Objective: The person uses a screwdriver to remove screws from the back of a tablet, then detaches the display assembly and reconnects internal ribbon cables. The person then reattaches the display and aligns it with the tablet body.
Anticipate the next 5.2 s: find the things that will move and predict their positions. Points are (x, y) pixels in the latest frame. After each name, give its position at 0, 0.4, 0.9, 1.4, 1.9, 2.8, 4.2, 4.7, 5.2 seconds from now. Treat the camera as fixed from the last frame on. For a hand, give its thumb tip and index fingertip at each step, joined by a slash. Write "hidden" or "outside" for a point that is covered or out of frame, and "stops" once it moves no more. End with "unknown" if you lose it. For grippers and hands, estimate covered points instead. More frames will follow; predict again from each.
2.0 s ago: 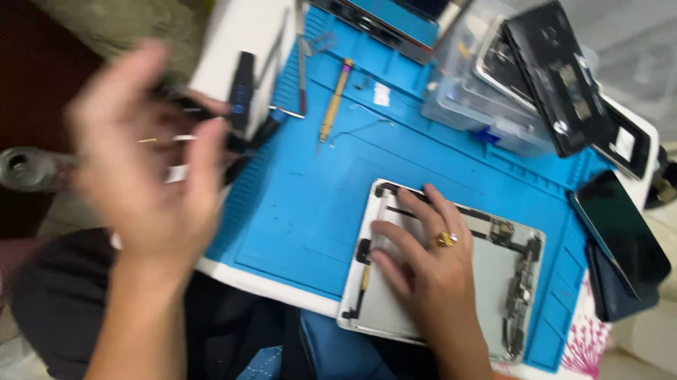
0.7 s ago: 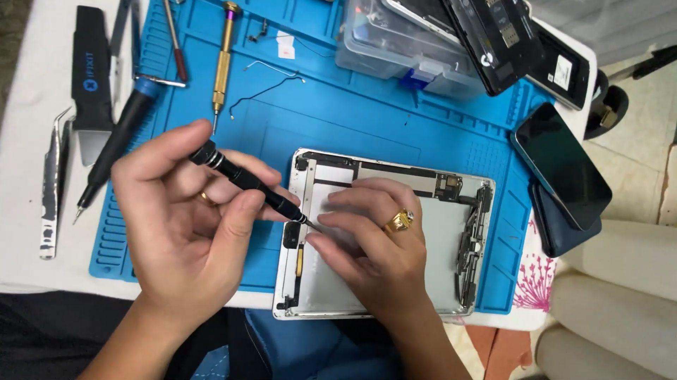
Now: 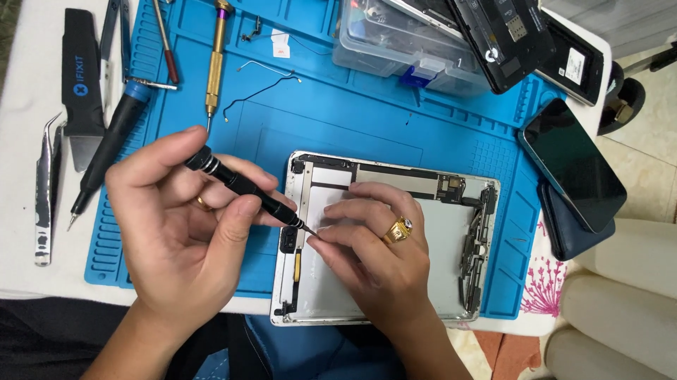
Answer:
black precision screwdriver: (250, 190) (252, 191) (252, 192) (275, 242) (281, 242) (324, 267) (89, 187) (59, 137) (75, 149)
opened silver tablet body: (386, 240) (385, 239) (386, 240) (388, 239) (388, 239) (388, 240) (384, 242) (377, 247) (374, 245)
left hand: (250, 199)/(195, 142) (253, 201)/(200, 143) (254, 203)/(202, 145) (274, 263)/(248, 236) (295, 258)/(286, 240) (316, 284)/(353, 276) (88, 191)/outside (53, 123)/outside (74, 139)/(32, 82)
right hand: (309, 233)/(325, 235) (308, 235)/(327, 237) (310, 235)/(326, 237) (335, 219)/(316, 216) (320, 221)/(309, 215) (318, 227)/(309, 215) (295, 244)/(304, 219) (300, 240)/(305, 220) (299, 246)/(304, 218)

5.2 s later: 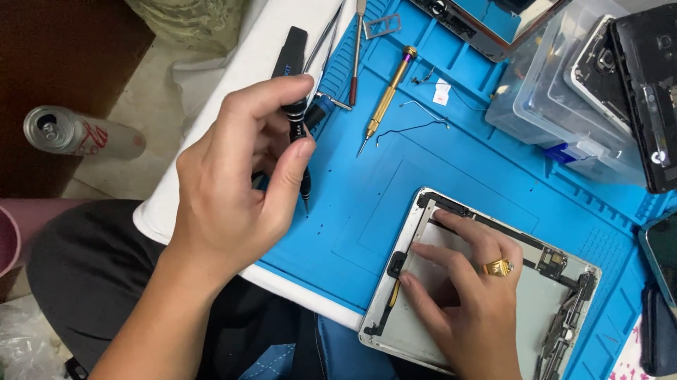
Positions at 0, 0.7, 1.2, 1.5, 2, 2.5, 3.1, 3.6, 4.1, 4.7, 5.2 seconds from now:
black precision screwdriver: (299, 146) (305, 148) (393, 220) (393, 225) (398, 226) (397, 226) (423, 229) (426, 227) (485, 255) hidden hidden
opened silver tablet body: (483, 299) (484, 299) (502, 296) (509, 300) (514, 301) (510, 300) (499, 299) (497, 300) (499, 300) (496, 299) (501, 304)
left hand: (303, 138)/(295, 89) (308, 139)/(298, 90) (377, 217)/(364, 169) (381, 218)/(359, 175) (384, 218)/(368, 178) (386, 221)/(368, 181) (411, 240)/(418, 221) (410, 235)/(417, 210) (485, 278)/(499, 265) (483, 256)/(500, 252) (477, 253)/(501, 255)
right hand: (401, 274)/(416, 250) (418, 264)/(426, 254) (419, 276)/(434, 267) (424, 281)/(439, 278) (428, 281)/(442, 284) (425, 280)/(439, 284) (415, 262)/(444, 236) (417, 261)/(439, 233) (421, 260)/(436, 231) (417, 260)/(433, 226) (419, 265)/(438, 240)

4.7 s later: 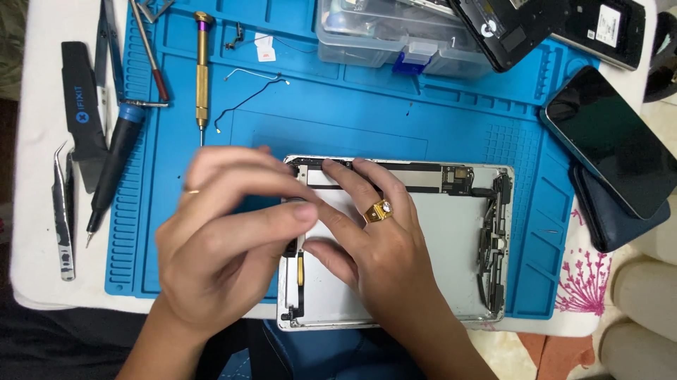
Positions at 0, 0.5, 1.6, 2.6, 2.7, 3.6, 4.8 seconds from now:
black precision screwdriver: hidden hidden (18, 174) (110, 187) (104, 191) (158, 202) (185, 183)
opened silver tablet body: (395, 243) (392, 248) (378, 254) (354, 251) (351, 254) (353, 255) (360, 251)
left hand: (301, 219)/(307, 210) (285, 220)/(306, 213) (56, 182)/outside (137, 191)/(71, 130) (126, 191)/(46, 134) (179, 201)/(79, 178) (210, 190)/(137, 158)
right hand: (308, 233)/(304, 194) (301, 240)/(313, 207) (303, 237)/(315, 176) (273, 241)/(262, 164) (269, 240)/(258, 169) (253, 223)/(257, 204) (274, 185)/(265, 171)

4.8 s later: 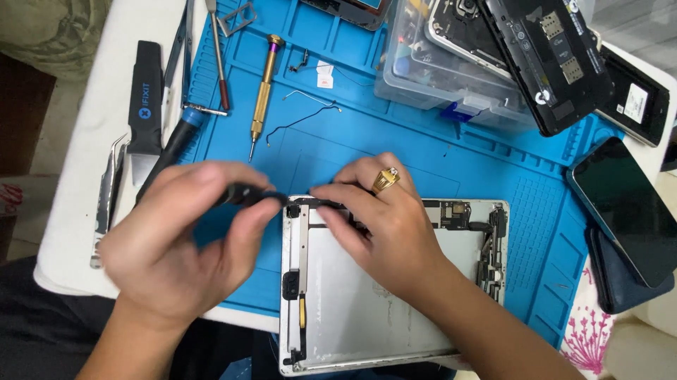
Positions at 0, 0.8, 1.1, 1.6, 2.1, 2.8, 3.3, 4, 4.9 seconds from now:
black precision screwdriver: (254, 195) (275, 192) (279, 193) (277, 190) (274, 188) hidden hidden (226, 187) (186, 188)
left hand: (270, 203)/(223, 168) (281, 201)/(260, 169) (285, 204)/(269, 172) (288, 207)/(309, 193) (318, 200)/(295, 184) (299, 194)/(305, 175) (297, 197)/(312, 186) (234, 197)/(229, 164) (190, 181)/(135, 135)
right hand: (319, 203)/(314, 190) (319, 195)/(315, 193) (318, 197)/(314, 193) (322, 195)/(317, 194) (317, 197)/(315, 195) (320, 196)/(320, 199) (327, 198)/(329, 203) (317, 198)/(312, 191) (316, 201)/(313, 196)

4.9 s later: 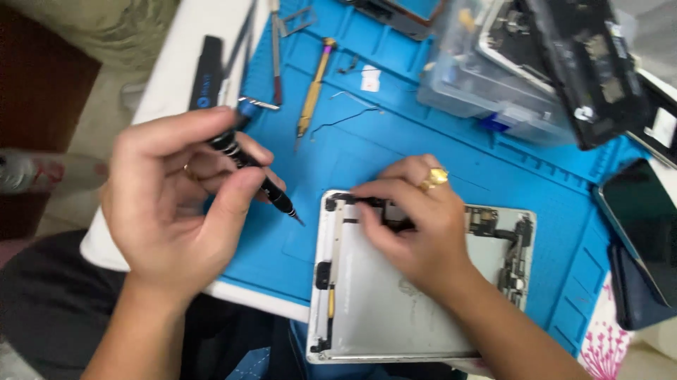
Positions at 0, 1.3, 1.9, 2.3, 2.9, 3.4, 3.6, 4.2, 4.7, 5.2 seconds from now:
black precision screwdriver: (254, 172) (342, 186) (323, 179) (324, 180) (328, 183) (336, 187) (342, 190) (344, 190) hidden hidden
left hand: (258, 166)/(217, 120) (343, 192)/(332, 167) (316, 185)/(287, 143) (317, 185)/(287, 145) (322, 192)/(298, 149) (329, 197)/(308, 165) (339, 200)/(322, 176) (344, 203)/(334, 184) (395, 206)/(410, 192) (394, 190)/(397, 178)
right hand: (359, 196)/(357, 192) (383, 185)/(367, 177) (353, 206)/(364, 200) (352, 205)/(366, 206) (352, 206)/(368, 207) (363, 198)/(369, 197) (375, 192)/(373, 193) (373, 190)/(374, 190) (378, 196)/(376, 190) (375, 193)/(381, 195)

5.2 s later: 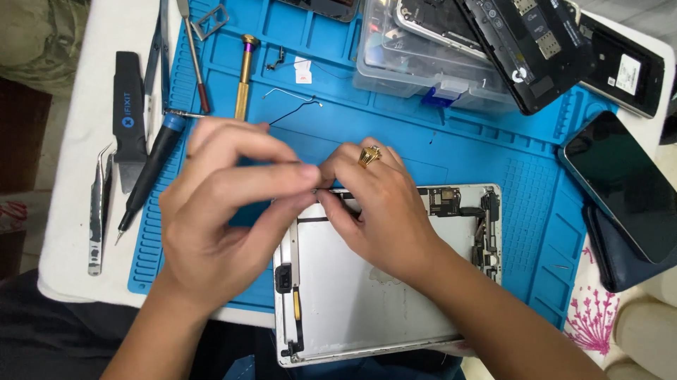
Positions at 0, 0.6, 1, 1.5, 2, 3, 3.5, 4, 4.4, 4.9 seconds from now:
black precision screwdriver: hidden hidden (255, 179) (98, 161) (127, 172) (170, 173) (170, 175) (175, 174) (214, 179) (221, 179)
opened silver tablet body: (389, 272) (387, 275) (383, 275) (370, 278) (341, 283) (333, 278) (334, 277) (339, 276) stops
left hand: (316, 188)/(310, 175) (308, 191)/(322, 176) (267, 187)/(280, 167) (117, 161)/(39, 115) (144, 174)/(106, 121) (173, 172)/(96, 133) (181, 179)/(99, 145) (178, 177)/(101, 145) (229, 190)/(167, 146) (232, 190)/(169, 152)
right hand: (322, 189)/(327, 190) (322, 187)/(327, 185) (320, 188)/(313, 191) (321, 191)/(297, 204) (291, 190)/(291, 207) (249, 222)/(262, 215) (253, 216)/(264, 213) (310, 170)/(275, 176) (318, 175)/(277, 173) (319, 175)/(276, 171)

